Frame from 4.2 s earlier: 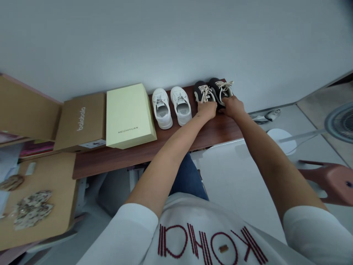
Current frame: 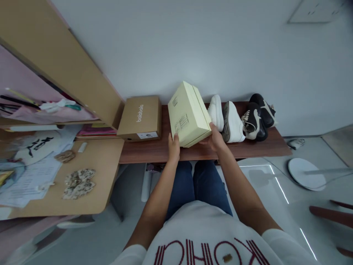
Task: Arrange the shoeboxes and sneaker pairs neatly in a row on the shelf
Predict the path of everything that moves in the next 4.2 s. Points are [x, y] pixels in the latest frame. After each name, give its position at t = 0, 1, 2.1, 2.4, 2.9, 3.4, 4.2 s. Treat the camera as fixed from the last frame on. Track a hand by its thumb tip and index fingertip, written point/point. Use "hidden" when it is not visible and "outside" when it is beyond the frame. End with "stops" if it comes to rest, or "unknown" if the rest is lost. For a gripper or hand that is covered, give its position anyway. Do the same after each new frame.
brown balabala shoebox: [141, 118] [140, 115] [146, 121] stops
left hand: [175, 133]/[171, 129] [111, 124]/[116, 120] [129, 128]/[129, 128] [126, 127]/[126, 126] [123, 120]/[124, 120] unknown
right hand: [211, 122]/[203, 125] [150, 125]/[157, 123] [155, 126]/[164, 123] [156, 124]/[166, 121] unknown

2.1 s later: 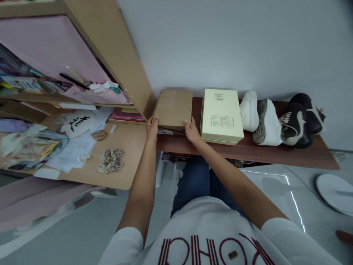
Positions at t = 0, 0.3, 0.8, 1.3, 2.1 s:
left hand: [158, 116]/[157, 116] [155, 115]/[154, 114] [154, 107]/[153, 107] unknown

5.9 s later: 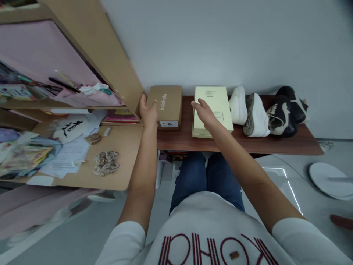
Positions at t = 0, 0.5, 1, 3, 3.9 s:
pale green shoebox: [212, 111] [212, 112] [211, 111] [205, 104] [207, 106]
left hand: [157, 98]/[144, 92] [197, 109]/[190, 103] [196, 114]/[197, 115] [198, 105]/[199, 104] [195, 115]/[189, 111]
right hand: [190, 102]/[195, 97] [227, 102]/[225, 102] [224, 112]/[221, 114] unknown

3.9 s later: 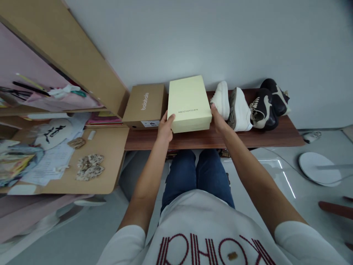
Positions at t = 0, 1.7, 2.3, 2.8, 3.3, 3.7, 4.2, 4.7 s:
white sneaker: [221, 100] [221, 101] [216, 100] [214, 101] stops
white sneaker: [240, 110] hidden [238, 102] [230, 102] stops
black sneaker with cream stripe: [264, 110] [264, 110] [264, 110] [264, 110] [264, 110] [261, 109] [253, 104] [253, 98]
left hand: [175, 114]/[171, 109] [223, 116]/[212, 108] [228, 112]/[223, 107] [223, 113]/[222, 109] [236, 110]/[235, 104] [263, 129]/[257, 124] [262, 122]/[261, 119] [257, 116]/[259, 114]

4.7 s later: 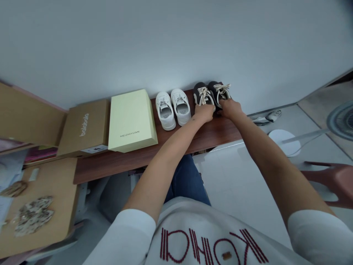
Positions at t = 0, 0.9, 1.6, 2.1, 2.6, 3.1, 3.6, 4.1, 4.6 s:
brown balabala shoebox: [84, 128] [84, 128] [84, 128] [84, 128] [88, 130] [84, 145] [88, 132] stops
pale green shoebox: [132, 121] [132, 121] [132, 121] [132, 121] [132, 121] [132, 121] [130, 122] [132, 128] [131, 125]
left hand: [210, 116]/[212, 113] [210, 111]/[212, 108] [176, 137]/[182, 133] [132, 198]/[138, 198] [46, 155]/[71, 144] [62, 157]/[57, 156] [97, 149]/[93, 143] [142, 161]/[138, 144] [127, 148]/[121, 142]
right hand: [215, 115]/[218, 107] [217, 111]/[217, 103] [187, 129]/[186, 121] [163, 185]/[162, 183] [84, 140]/[103, 129] [95, 149]/[109, 140] [127, 131]/[139, 120] [162, 134]/[158, 134] [147, 134]/[154, 128]

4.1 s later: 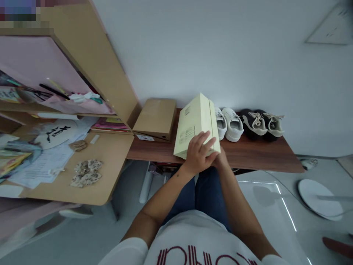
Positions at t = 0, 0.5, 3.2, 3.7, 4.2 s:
left hand: [213, 154]/[210, 140] [187, 141]/[181, 135] [245, 170]/[236, 154] [178, 138]/[177, 136] [183, 142]/[180, 139]
right hand: [223, 139]/[210, 139] [209, 135]/[208, 133] [280, 158]/[285, 153] [206, 138]/[207, 133] [216, 140]/[221, 135]

